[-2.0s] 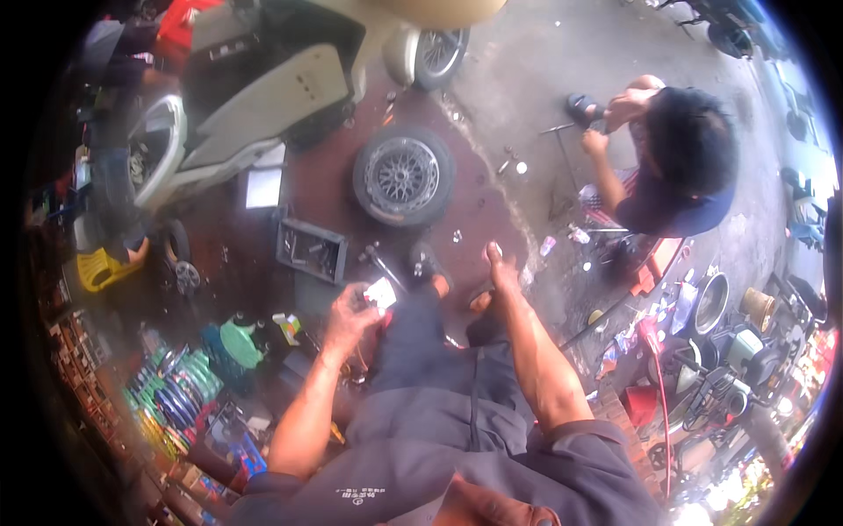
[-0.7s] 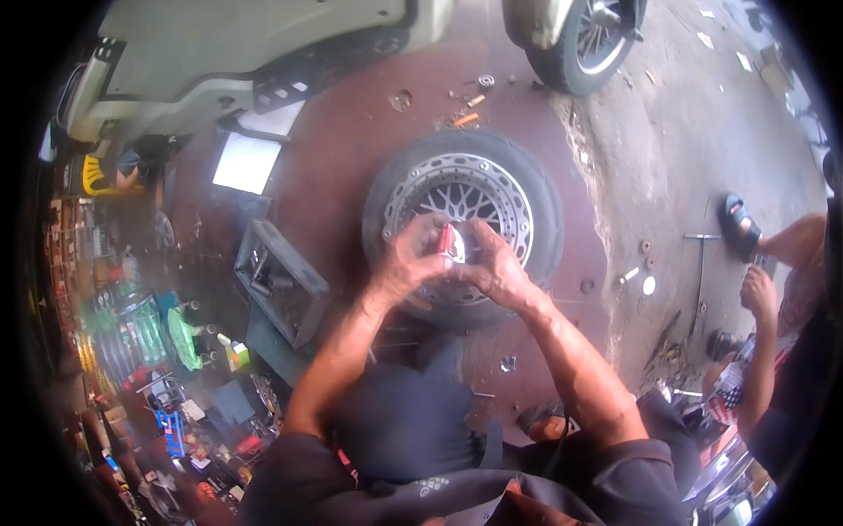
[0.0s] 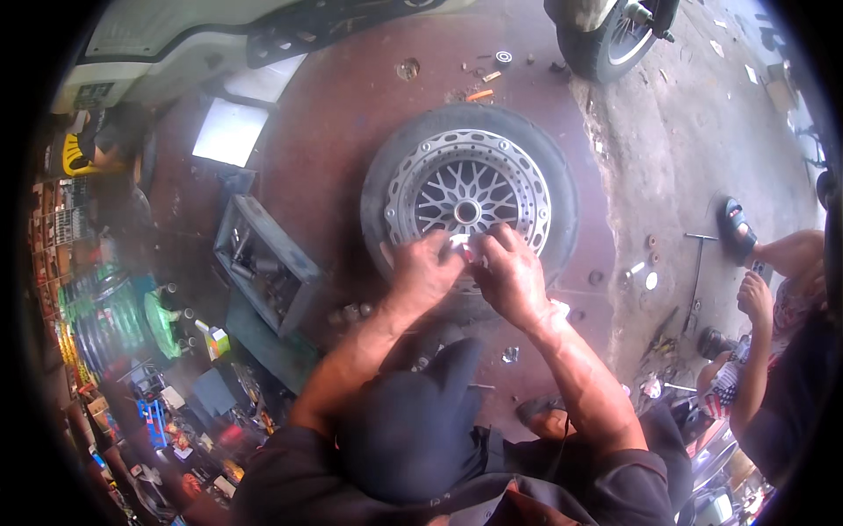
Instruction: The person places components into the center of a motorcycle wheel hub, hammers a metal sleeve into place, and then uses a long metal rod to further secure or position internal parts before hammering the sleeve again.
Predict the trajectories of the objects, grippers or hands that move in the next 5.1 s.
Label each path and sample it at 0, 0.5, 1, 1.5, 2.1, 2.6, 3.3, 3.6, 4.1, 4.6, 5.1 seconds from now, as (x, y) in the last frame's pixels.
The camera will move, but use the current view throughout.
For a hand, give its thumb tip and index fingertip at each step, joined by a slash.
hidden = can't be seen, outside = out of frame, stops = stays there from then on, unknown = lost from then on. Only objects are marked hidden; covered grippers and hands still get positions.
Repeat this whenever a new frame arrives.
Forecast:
small white and red cardboard box: (465, 247) (472, 239) (502, 246) (554, 226) (530, 226) (490, 189) (693, 207) stops
steel wheel bearing: hidden hidden hidden hidden hidden (560, 225) (533, 267) (515, 261) (560, 235) (528, 244) (518, 249)
clear and red plastic wrapper: hidden hidden hidden hidden hidden (560, 223) (534, 272) (516, 262) (560, 236) (530, 242) (524, 244)
left hand: (466, 244)/(462, 236) (449, 235)/(465, 233) (473, 228)/(491, 222) (559, 251)/(559, 215) (529, 229)/(547, 218) (493, 204)/(500, 188) (528, 252)/(530, 247) (506, 256)/(500, 260) (519, 380)/(510, 369) (533, 253)/(530, 240) (517, 253)/(513, 236)
right hand: (477, 263)/(478, 237) (472, 268)/(479, 230) (525, 247)/(516, 224) (581, 236)/(564, 223) (551, 237)/(541, 229) (570, 233)/(563, 231) (538, 241)/(532, 240) (514, 249)/(512, 248) (569, 213)/(563, 209) (545, 234)/(534, 229) (532, 238)/(530, 235)

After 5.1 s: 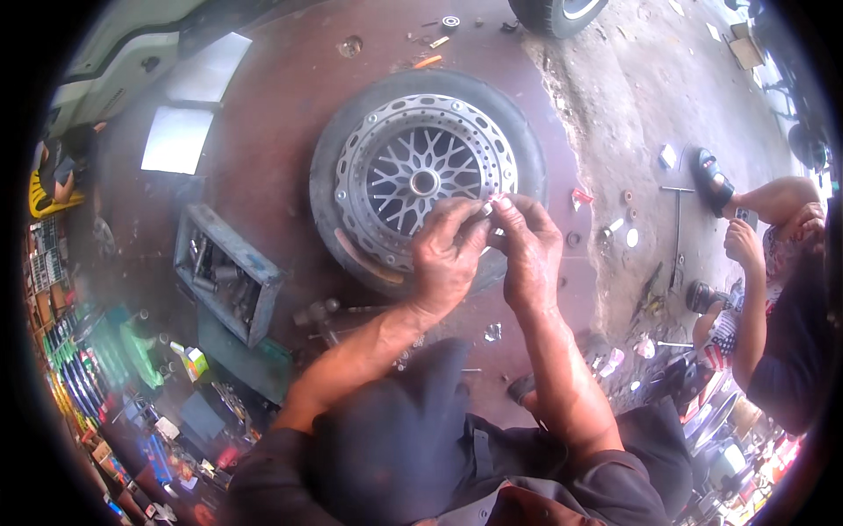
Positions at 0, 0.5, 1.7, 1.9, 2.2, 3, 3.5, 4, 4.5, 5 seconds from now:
steel wheel bearing: (485, 213) (470, 237) (426, 183) stops
clear and red plastic wrapper: (491, 205) (587, 200) (629, 212) stops
ball-peen hammer: (323, 322) (323, 322) (323, 322) (323, 322) (323, 322) (331, 336) (303, 348) (287, 288) (397, 213) (385, 225)
left hand: (484, 220)/(477, 201) (478, 239)/(480, 224) (426, 195)/(421, 169) (428, 195)/(425, 168) (423, 194)/(421, 168) (360, 356)/(354, 353) (317, 379)/(312, 375) (328, 293)/(317, 284) (407, 227)/(387, 225) (401, 241)/(384, 233)
right hand: (499, 201)/(496, 200) (586, 205)/(578, 204) (465, 237)/(467, 222) (468, 230)/(470, 222) (463, 217)/(464, 206) (471, 249)/(461, 218) (458, 250)/(442, 224) (463, 252)/(443, 216) (468, 254)/(451, 221) (468, 256)/(453, 220)

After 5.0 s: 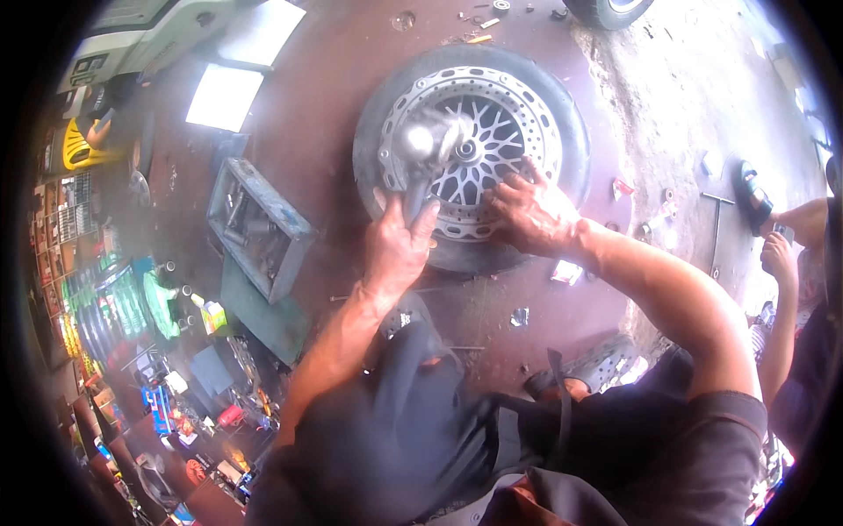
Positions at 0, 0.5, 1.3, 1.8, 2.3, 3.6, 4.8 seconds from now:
ball-peen hammer: (421, 174) (454, 162) (439, 178) (440, 165) hidden (359, 302) (359, 319)
left hand: (436, 201)/(420, 193) (457, 189)/(437, 191) (438, 190)/(420, 192) (445, 191)/(427, 191) (442, 180)/(434, 177) (366, 322)/(351, 315) (244, 233)/(237, 217)
right hand: (502, 231)/(491, 193) (504, 222)/(493, 199) (501, 229)/(488, 196) (501, 223)/(489, 196) (498, 206)/(500, 200) (512, 182)/(488, 144) (518, 157)/(500, 146)

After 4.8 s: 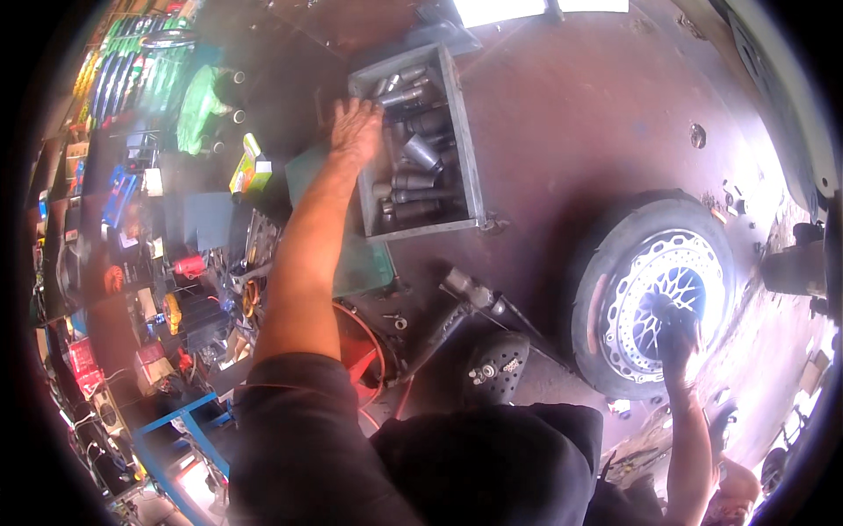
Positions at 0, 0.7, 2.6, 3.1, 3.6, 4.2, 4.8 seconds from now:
ball-peen hammer: (448, 322) (448, 322) (457, 300) (444, 298) (512, 287) (731, 355) (743, 327)
long dark metal socket: hidden hidden (678, 315) (671, 311) (673, 308) (669, 313) (671, 297)
left hand: (372, 124)/(377, 101) (353, 148)/(352, 129) (456, 304)/(452, 282) (449, 314)/(438, 288) (507, 317)/(502, 294) (709, 370)/(720, 336) (722, 341)/(726, 305)
right hand: (670, 319)/(671, 306) (665, 319)/(669, 300) (672, 322)/(686, 308) (670, 316)/(684, 304) (664, 313)/(689, 299) (660, 303)/(681, 285) (654, 306)/(681, 286)

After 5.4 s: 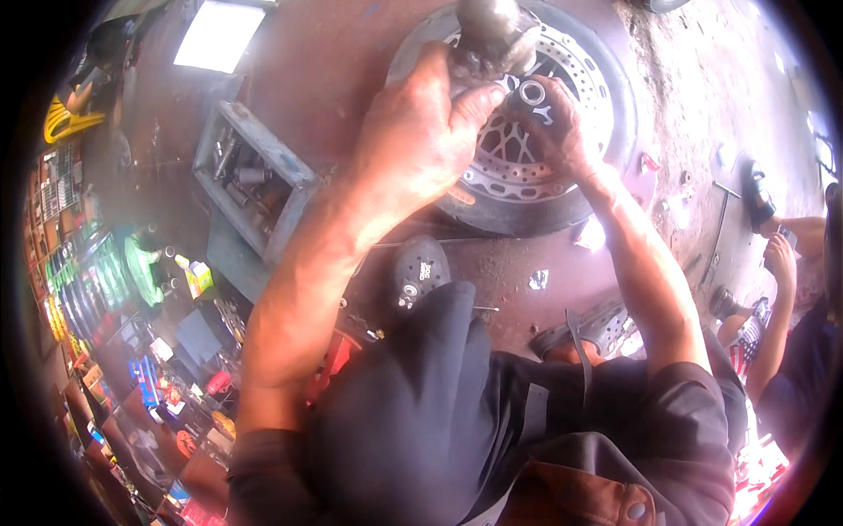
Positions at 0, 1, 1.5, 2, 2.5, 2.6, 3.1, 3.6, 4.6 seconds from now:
ball-peen hammer: (485, 55) (508, 50) (482, 63) (488, 67) (523, 88) (523, 70) (389, 91) (353, 256) hidden
long dark metal socket: (528, 96) (519, 94) (521, 94) (535, 94) (521, 115) (521, 105) (563, 85) (524, 60) (365, 149)
left hand: (489, 88)/(465, 55) (517, 93)/(495, 44) (491, 95)/(470, 61) (505, 90)/(481, 38) (526, 97)/(493, 58) (519, 92)/(481, 56) (419, 114)/(395, 103) (358, 266)/(337, 253) (379, 177)/(349, 143)
right hand: (518, 110)/(525, 80) (515, 113)/(522, 79) (514, 110)/(522, 77) (523, 113)/(531, 77) (516, 120)/(524, 81) (518, 120)/(526, 81) (551, 93)/(557, 79) (551, 59)/(520, 38) (401, 136)/(393, 132)

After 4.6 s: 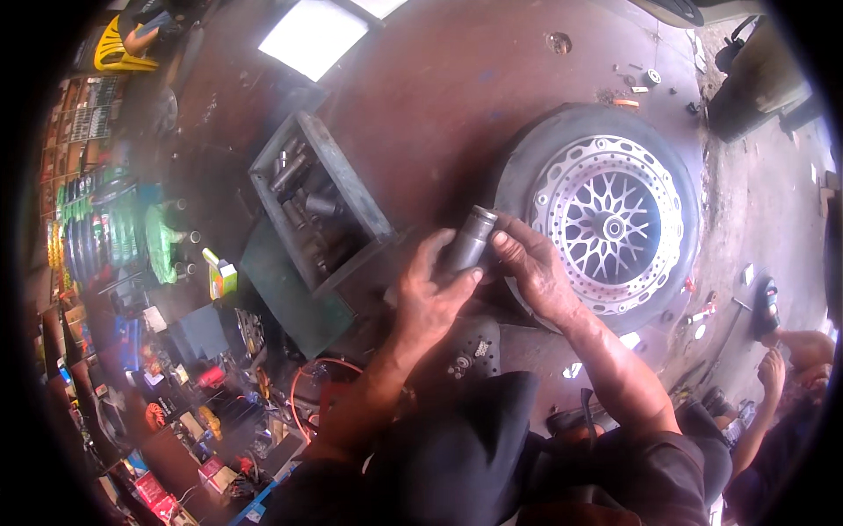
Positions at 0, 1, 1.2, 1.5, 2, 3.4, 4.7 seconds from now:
long dark metal socket: (469, 241) (344, 242) (340, 239) (340, 239) hidden hidden hidden
left hand: (473, 269)/(450, 227) (340, 239)/(339, 229) (328, 218)/(312, 205) (321, 201)/(315, 198) (318, 153)/(309, 131) (312, 202)/(296, 192) (384, 258)/(372, 237)
right hand: (504, 235)/(487, 220) (483, 249)/(488, 233) (487, 253)/(492, 236) (488, 258)/(492, 242) (482, 266)/(488, 247) (486, 269)/(490, 251) (491, 279)/(494, 256)

